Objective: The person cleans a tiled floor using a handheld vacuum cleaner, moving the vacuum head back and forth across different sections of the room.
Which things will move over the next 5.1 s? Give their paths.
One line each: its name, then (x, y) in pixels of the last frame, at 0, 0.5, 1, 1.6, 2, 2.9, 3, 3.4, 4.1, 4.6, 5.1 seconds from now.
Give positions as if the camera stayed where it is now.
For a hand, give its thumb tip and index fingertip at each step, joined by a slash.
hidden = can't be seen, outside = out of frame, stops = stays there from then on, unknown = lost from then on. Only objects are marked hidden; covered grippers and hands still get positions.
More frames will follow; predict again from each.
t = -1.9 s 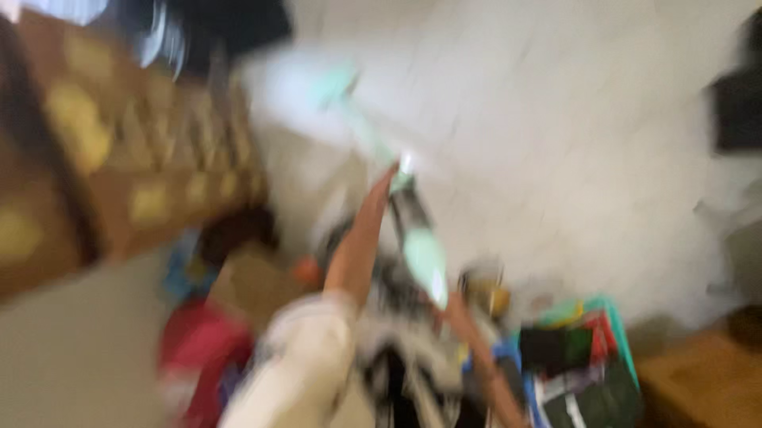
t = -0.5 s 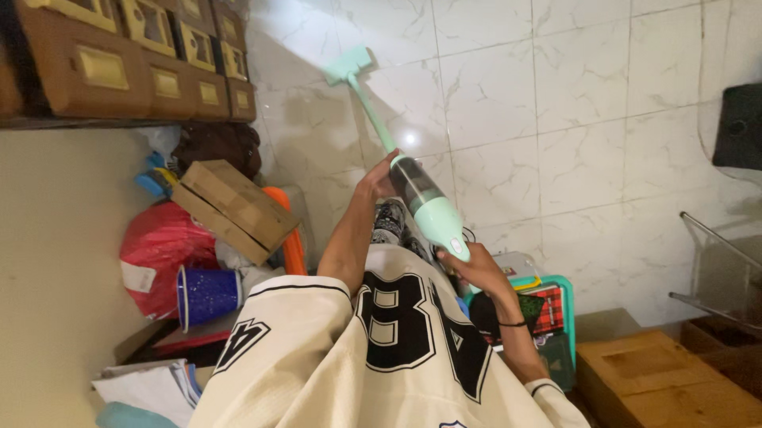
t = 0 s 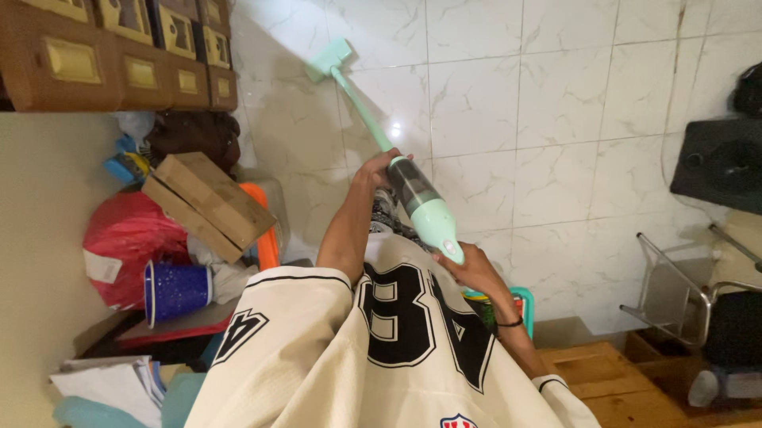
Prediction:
mint green stick vacuum cleaner: (408, 182) (416, 170) (447, 177) (485, 204) (490, 208) (466, 172) (465, 166) (478, 153) (542, 131) (575, 128) (561, 155)
left hand: (406, 151)/(410, 155) (401, 135)/(405, 146) (428, 146)/(435, 156) (461, 172)/(470, 182) (465, 175)/(470, 179) (442, 142)/(450, 148) (443, 143)/(452, 144) (441, 106)/(448, 112) (479, 104)/(492, 109) (516, 111)/(531, 112) (509, 132)/(513, 132)
right hand: (435, 259)/(443, 261) (458, 237)/(461, 246) (499, 252)/(503, 250) (545, 267)/(554, 276) (534, 285)/(542, 292) (510, 242)/(518, 249) (513, 237)/(521, 242) (548, 213)/(555, 216) (634, 181)/(645, 185) (669, 163)/(693, 140) (658, 188)/(665, 188)

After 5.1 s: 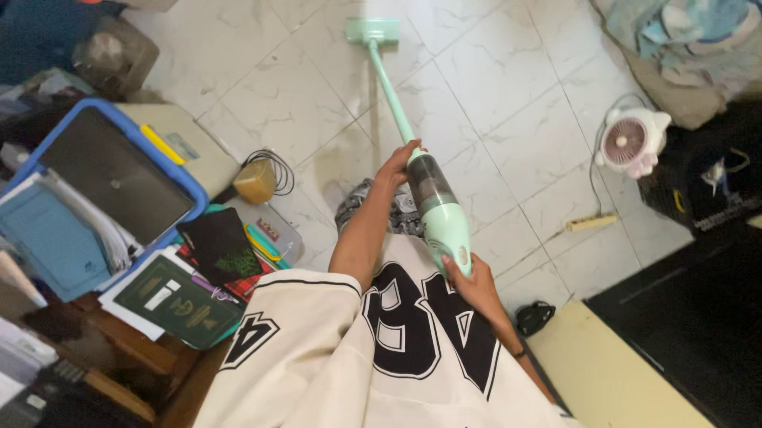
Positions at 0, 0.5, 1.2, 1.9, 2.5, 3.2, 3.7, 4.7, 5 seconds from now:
mint green stick vacuum cleaner: (427, 181) (411, 191) (403, 173) (399, 116) (380, 15) (386, 14) (405, 109) (389, 220) (390, 235)
left hand: (420, 135)/(423, 141) (405, 142)/(410, 153) (392, 125)/(392, 120) (399, 83)/(404, 79) outside/(385, 13) outside/(391, 13) (404, 76)/(409, 94) (381, 177)/(392, 189) (380, 194)/(386, 199)
right hand: (446, 257)/(450, 266) (422, 274)/(414, 278) (420, 249)/(409, 258) (417, 186)/(407, 199) (393, 59)/(382, 87) (384, 68)/(389, 87) (403, 181)/(406, 190) (412, 298)/(417, 301) (411, 314)/(417, 316)

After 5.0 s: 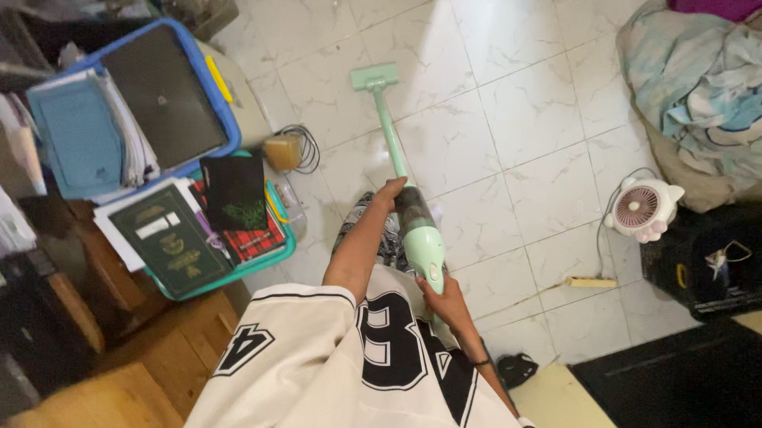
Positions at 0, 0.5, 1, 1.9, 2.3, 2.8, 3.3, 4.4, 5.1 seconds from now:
mint green stick vacuum cleaner: (412, 208) (420, 220) (418, 205) (387, 97) (381, 76) (417, 159) (448, 240) (466, 186) (505, 140)
left hand: (409, 174)/(412, 182) (415, 184)/(412, 181) (411, 171)/(413, 171) (382, 69)/(383, 85) (379, 49)/(379, 67) (409, 128)/(408, 139) (437, 197)/(438, 209) (438, 151)/(442, 158) (459, 112)/(465, 119)
right hand: (419, 281)/(422, 288) (426, 293)/(429, 294) (432, 262)/(433, 277) (393, 140)/(397, 161) (390, 119)/(394, 141) (436, 213)/(437, 231) (475, 311)/(475, 308) (524, 251)/(523, 249) (601, 182)/(588, 164)

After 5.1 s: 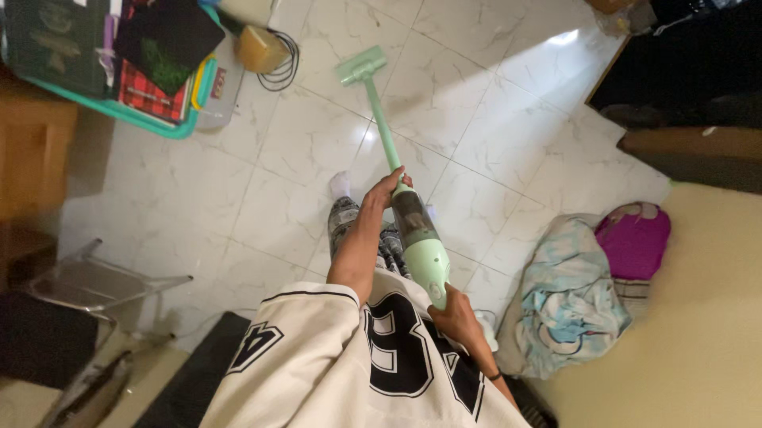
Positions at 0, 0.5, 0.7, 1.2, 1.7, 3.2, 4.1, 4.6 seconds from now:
mint green stick vacuum cleaner: (412, 216) (441, 210) (445, 191) (424, 140) (423, 120) (514, 158) (431, 107) (476, 125)
left hand: (407, 164)/(406, 173) (424, 165)/(424, 175) (423, 151)/(431, 158) (400, 111)/(407, 120) (396, 90)/(404, 96) (485, 131)/(498, 134) (397, 80)/(409, 84) (435, 97)/(446, 100)
right hand: (432, 306)/(439, 287) (477, 294)/(481, 293) (482, 267)/(486, 267) (475, 203)/(474, 201) (478, 179)/(478, 175) (591, 225)/(586, 219) (500, 153)/(495, 144) (548, 178)/(549, 173)

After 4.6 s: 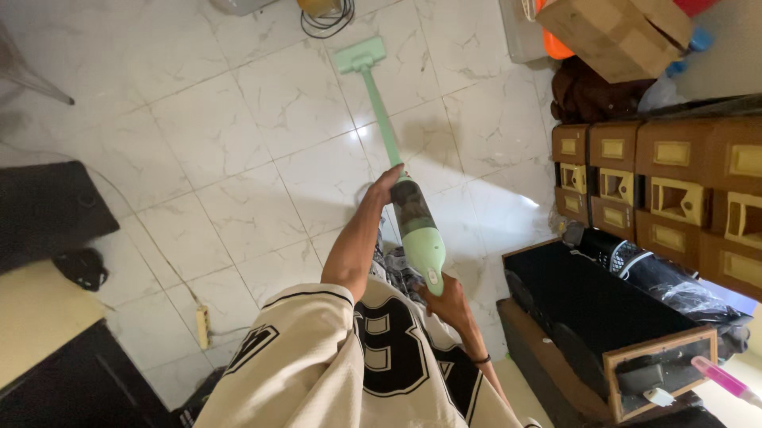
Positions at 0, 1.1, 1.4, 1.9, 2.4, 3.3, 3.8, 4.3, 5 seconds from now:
mint green stick vacuum cleaner: (411, 206) (360, 289) (325, 286) (321, 288) (315, 286) (273, 179) (274, 184) (317, 277) (286, 266)
left hand: (405, 159)/(411, 168) (347, 244)/(365, 246) (323, 246)/(332, 236) (321, 248)/(326, 245) (314, 235)/(327, 254) (280, 138)/(294, 148) (281, 144)/(294, 152) (318, 231)/(336, 242) (288, 220)/(304, 226)
right hand: (419, 288)/(423, 285) (375, 371)/(384, 371) (328, 371)/(337, 378) (314, 373)/(323, 376) (316, 367)/(325, 371) (257, 255)/(270, 259) (271, 243)/(272, 267) (324, 348)/(325, 370) (290, 332)/(294, 353)

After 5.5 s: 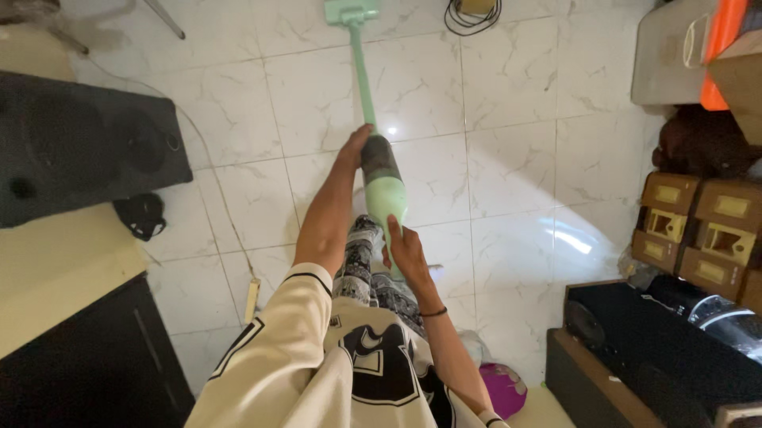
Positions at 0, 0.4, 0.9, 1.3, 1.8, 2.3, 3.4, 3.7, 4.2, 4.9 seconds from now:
mint green stick vacuum cleaner: (379, 158) (360, 114) (379, 173) (408, 265) (406, 302) (395, 284) (346, 129) (352, 155) (393, 263) (406, 309)
left hand: (372, 120)/(375, 126) (358, 84)/(358, 92) (377, 136)/(368, 130) (403, 217)/(411, 218) (405, 249)/(407, 250) (396, 241)/(394, 245) (352, 100)/(357, 108) (357, 121)/(362, 126) (396, 220)/(398, 222) (406, 263)/(409, 265)
right hand: (392, 216)/(386, 241) (370, 167)/(365, 196) (393, 233)/(387, 258) (423, 334)/(414, 352) (430, 387)/(416, 396) (413, 361)/(401, 374) (357, 186)/(350, 213) (364, 216)/(356, 241) (419, 336)/(407, 351) (437, 386)/(427, 397)

